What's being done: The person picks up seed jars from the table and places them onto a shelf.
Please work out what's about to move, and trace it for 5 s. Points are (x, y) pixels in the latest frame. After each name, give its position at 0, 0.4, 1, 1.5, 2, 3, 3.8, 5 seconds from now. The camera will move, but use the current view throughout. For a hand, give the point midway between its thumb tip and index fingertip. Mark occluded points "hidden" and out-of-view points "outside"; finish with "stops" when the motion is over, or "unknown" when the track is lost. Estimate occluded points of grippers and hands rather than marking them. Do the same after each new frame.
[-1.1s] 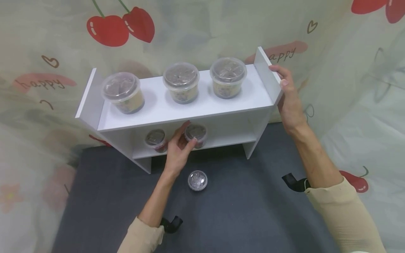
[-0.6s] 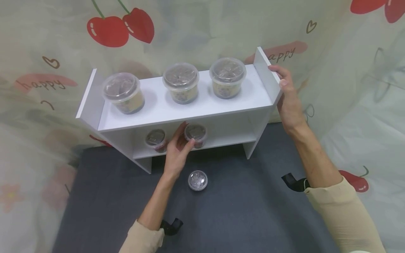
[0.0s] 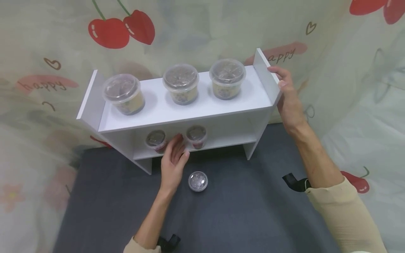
left hand: (185, 144) (183, 151) (186, 162) (186, 167) (188, 172) (195, 179) (198, 178) (204, 176)

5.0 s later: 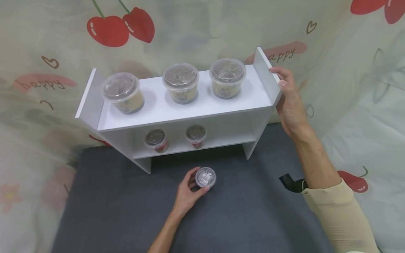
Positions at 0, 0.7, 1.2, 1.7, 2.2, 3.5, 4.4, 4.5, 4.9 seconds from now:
small clear-lidded seed jar with red label: (205, 179) (210, 172) (215, 169) (220, 160) (225, 156) (234, 141) (237, 131) stops
left hand: (204, 175) (209, 171) (213, 166) (218, 159) (222, 154) (231, 140) (233, 129) stops

